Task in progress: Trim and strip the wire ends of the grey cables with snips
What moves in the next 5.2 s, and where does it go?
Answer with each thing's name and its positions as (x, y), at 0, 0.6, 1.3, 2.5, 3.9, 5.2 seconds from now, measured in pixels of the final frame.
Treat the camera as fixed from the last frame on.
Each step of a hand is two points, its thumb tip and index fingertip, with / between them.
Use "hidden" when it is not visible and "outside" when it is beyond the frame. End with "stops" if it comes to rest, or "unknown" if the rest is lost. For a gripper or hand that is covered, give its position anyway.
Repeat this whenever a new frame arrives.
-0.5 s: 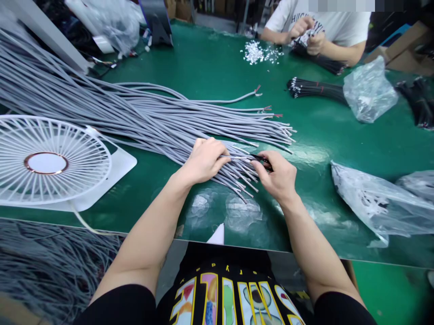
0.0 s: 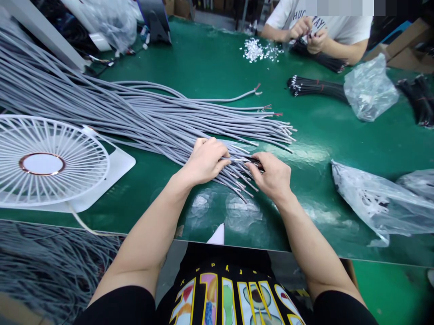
right hand: (246, 162)/(251, 159) (251, 162)/(253, 158) (245, 164)/(248, 160) (247, 164)/(249, 160) (236, 169)/(239, 167) (238, 168)/(241, 167)

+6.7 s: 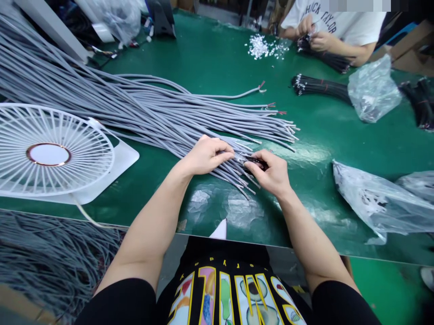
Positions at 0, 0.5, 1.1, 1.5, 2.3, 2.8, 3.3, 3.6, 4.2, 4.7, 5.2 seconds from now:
black snips: (257, 162) (255, 160) (263, 159) (253, 162) (258, 162) (253, 163) (253, 163) (254, 163) (254, 164) (253, 164) (268, 158)
right hand: (246, 163)/(249, 162) (243, 162)/(246, 161) (252, 159)/(256, 159) (242, 163)/(245, 161) (247, 162)/(251, 162) (242, 165)/(246, 162) (241, 165)/(245, 163) (241, 165)/(245, 164) (241, 165)/(245, 164) (240, 166)/(243, 165) (256, 158)/(259, 157)

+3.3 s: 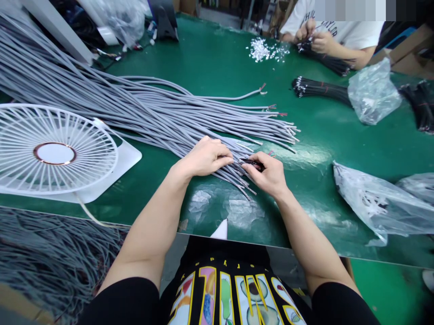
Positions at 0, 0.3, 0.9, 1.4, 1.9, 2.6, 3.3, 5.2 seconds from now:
black snips: (254, 163) (255, 164) (255, 164) (254, 164) (270, 159) (261, 162) (258, 161) (253, 156)
right hand: (242, 165)/(246, 163) (243, 166)/(246, 165) (242, 165)/(246, 164) (241, 167)/(245, 165) (257, 158)/(260, 157) (250, 162)/(253, 160) (248, 161)/(251, 160) (247, 157)/(250, 156)

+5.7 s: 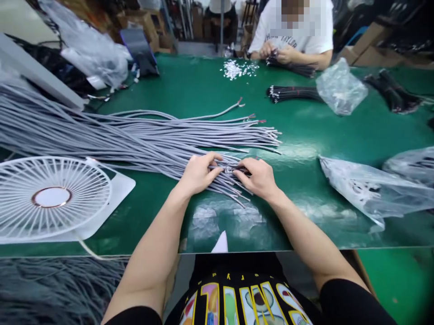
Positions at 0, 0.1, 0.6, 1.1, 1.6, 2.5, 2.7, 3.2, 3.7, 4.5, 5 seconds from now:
black snips: (242, 170) (242, 169) (240, 169) (239, 169) (240, 166) (231, 169) (226, 170) (237, 161) (228, 149) (233, 155) (241, 151)
grey cable: (226, 169) (225, 169) (224, 169) (223, 168) (226, 167) (221, 162) (217, 160) (219, 167) (214, 161) (211, 154) (211, 150)
left hand: (222, 168)/(222, 161) (221, 168)/(222, 161) (221, 169)/(220, 164) (221, 168)/(218, 167) (221, 167)/(227, 168) (218, 163)/(224, 157) (217, 162)/(218, 152) (217, 167)/(217, 149) (213, 163)/(213, 146) (212, 156)/(215, 145) (208, 153)/(212, 145)
right hand: (234, 171)/(237, 169) (233, 171)/(236, 169) (232, 171)/(234, 168) (231, 170)/(233, 168) (231, 166)/(235, 167) (232, 172)/(226, 169) (230, 173)/(222, 172) (223, 173)/(224, 157) (210, 155)/(212, 157) (209, 157)/(212, 158) (219, 155)/(216, 150)

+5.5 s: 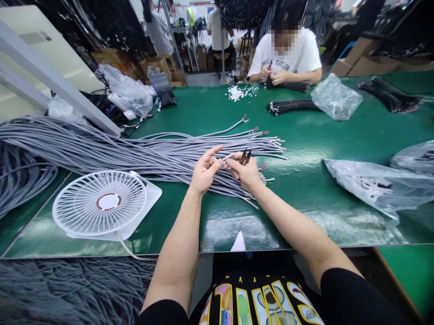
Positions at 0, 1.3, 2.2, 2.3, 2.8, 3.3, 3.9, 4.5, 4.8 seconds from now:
black snips: (245, 159) (262, 164) (254, 179) (255, 179) (257, 180) (258, 181) (259, 174) (252, 173) (259, 170)
grey cable: (224, 161) (235, 166) (239, 170) stops
left hand: (225, 160)/(224, 147) (234, 168)/(235, 169) (239, 169)/(239, 172) (239, 169)/(239, 171) (240, 169)/(239, 172) (240, 170)/(239, 172) (241, 174)/(240, 176) (241, 171)/(240, 174) (241, 171)/(241, 173)
right hand: (226, 160)/(227, 159) (258, 167)/(252, 166) (247, 174)/(243, 180) (248, 174)/(244, 180) (249, 174)/(246, 180) (249, 175)/(246, 181) (250, 174)/(247, 173) (241, 176)/(247, 180) (247, 172)/(246, 173)

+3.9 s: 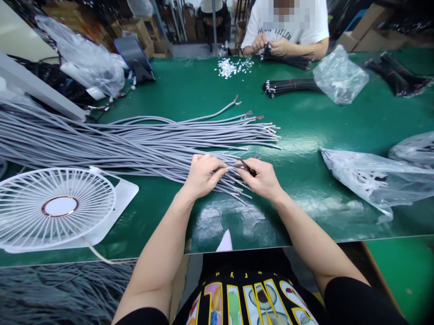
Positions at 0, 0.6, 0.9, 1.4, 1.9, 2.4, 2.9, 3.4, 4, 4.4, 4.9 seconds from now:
black snips: (249, 169) (240, 168) (248, 165) (239, 172) (243, 159) (247, 158) (238, 172) (231, 179) (228, 180) (225, 184) (239, 167)
grey cable: (231, 168) (228, 168) (228, 166) (228, 171) (227, 165) (228, 171) (220, 174) (218, 177) stops
left hand: (228, 169)/(227, 171) (228, 166)/(228, 168) (228, 166)/(228, 167) (227, 173)/(228, 174) (224, 166)/(226, 161) (229, 175)/(229, 171) (223, 171)/(215, 174) (221, 173)/(215, 175) (222, 173)/(215, 177) stops
right hand: (238, 169)/(235, 167) (227, 171)/(234, 176) (235, 167)/(234, 168) (230, 172)/(229, 176) (229, 165)/(235, 168) (234, 158)/(236, 165) (233, 169)/(225, 171) (228, 179)/(220, 180) (226, 181)/(218, 183) (224, 186)/(216, 185) (226, 173)/(224, 171)

